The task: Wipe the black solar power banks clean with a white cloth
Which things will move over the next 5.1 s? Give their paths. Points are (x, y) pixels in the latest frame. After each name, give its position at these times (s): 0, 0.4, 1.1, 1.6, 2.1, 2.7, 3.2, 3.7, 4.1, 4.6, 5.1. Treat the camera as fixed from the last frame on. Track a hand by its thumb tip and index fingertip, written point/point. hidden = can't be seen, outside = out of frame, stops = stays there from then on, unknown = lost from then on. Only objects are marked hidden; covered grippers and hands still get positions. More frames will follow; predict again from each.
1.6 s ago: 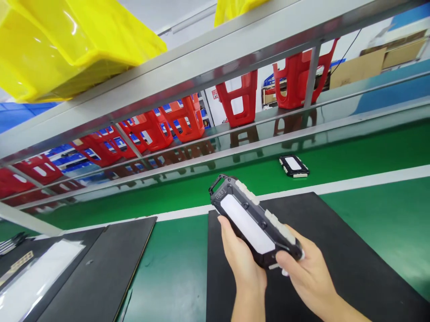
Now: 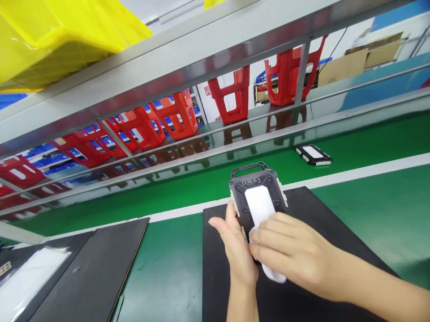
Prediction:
black solar power bank: (261, 210) (272, 222) (244, 206) (242, 208) (236, 208) (225, 208) (222, 209) (222, 208) (224, 210) stops
white cloth: (270, 267) (251, 193) (242, 241) (262, 301) (255, 293) (286, 275) (259, 281) (260, 277) (262, 279) (255, 279) (266, 291)
left hand: (207, 213)/(241, 190) (223, 211)/(246, 190) (203, 208)/(229, 191) (220, 204)/(219, 193) (216, 204)/(212, 192) (208, 206)/(202, 194) (202, 208)/(199, 197) stops
right hand: (264, 250)/(255, 260) (251, 179)/(243, 191) (241, 233)/(233, 237) (275, 290)/(253, 284) (257, 284)/(241, 276) (281, 261)/(263, 261) (268, 281)/(250, 275) (267, 270)/(249, 265) (267, 275)/(252, 271) (264, 281)/(250, 277) outside/(269, 320)

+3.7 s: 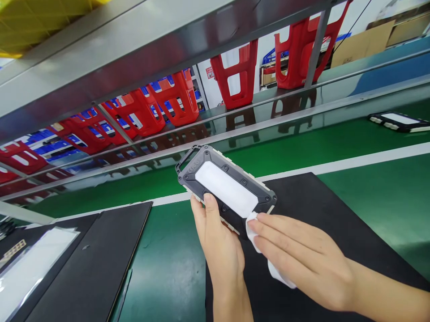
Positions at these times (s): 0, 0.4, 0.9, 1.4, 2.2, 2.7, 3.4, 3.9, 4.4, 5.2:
black solar power bank: (227, 189) (230, 191) (232, 192) (229, 192) (230, 191) (228, 192) (231, 192) (237, 192) (253, 192) (275, 197)
white cloth: (269, 255) (271, 256) (263, 256) (274, 268) (281, 259) (294, 247) (320, 267) (275, 262) (318, 227) (329, 210)
left hand: (207, 190)/(202, 177) (208, 188)/(206, 177) (210, 189)/(208, 177) (207, 188)/(204, 177) (207, 189)/(205, 178) (208, 190)/(200, 178) (207, 189)/(201, 178) (212, 191)/(204, 177) (233, 191)/(216, 176) (245, 185)/(229, 171)
right hand: (277, 249)/(257, 244) (277, 253)/(259, 250) (275, 259)/(256, 255) (301, 300)/(275, 294) (276, 250)/(259, 248) (285, 226)/(269, 225) (296, 258)/(281, 261) (306, 289)/(277, 287) (292, 225)/(272, 224) (295, 208)/(288, 214)

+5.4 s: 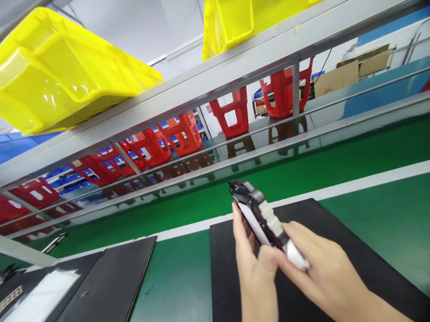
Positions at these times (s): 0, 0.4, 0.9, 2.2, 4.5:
black solar power bank: (262, 224) (265, 241) hidden (260, 246) (230, 256)
white cloth: (296, 255) (309, 285) (256, 247) (279, 236) (306, 261)
left hand: (257, 229)/(236, 205) (236, 232)/(269, 212) unknown
right hand: (280, 248)/(270, 238) (289, 276)/(267, 249) (257, 235)/(226, 217) (292, 235)/(269, 237) (290, 251)/(292, 252)

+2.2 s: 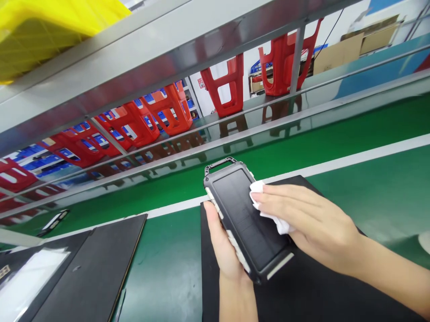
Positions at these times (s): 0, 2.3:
black solar power bank: (249, 219) (217, 231)
white cloth: (270, 208) (297, 232)
left hand: (210, 197)/(248, 181) (169, 219)/(219, 187)
right hand: (284, 207)/(259, 210) (282, 223)/(282, 223)

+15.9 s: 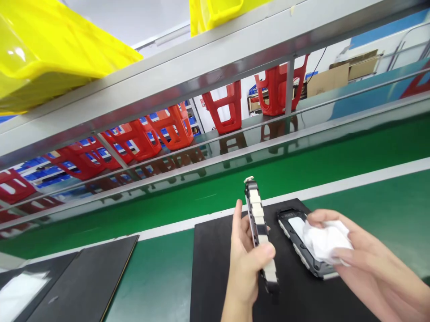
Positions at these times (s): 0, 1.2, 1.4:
black solar power bank: (261, 234) (241, 235) (236, 237)
white cloth: (327, 241) (260, 267) (274, 320)
left hand: (275, 244)/(242, 204) (214, 222)/(242, 210) (210, 225)/(244, 220)
right hand: (329, 232)/(307, 221) (270, 257)/(246, 268) (283, 304)/outside

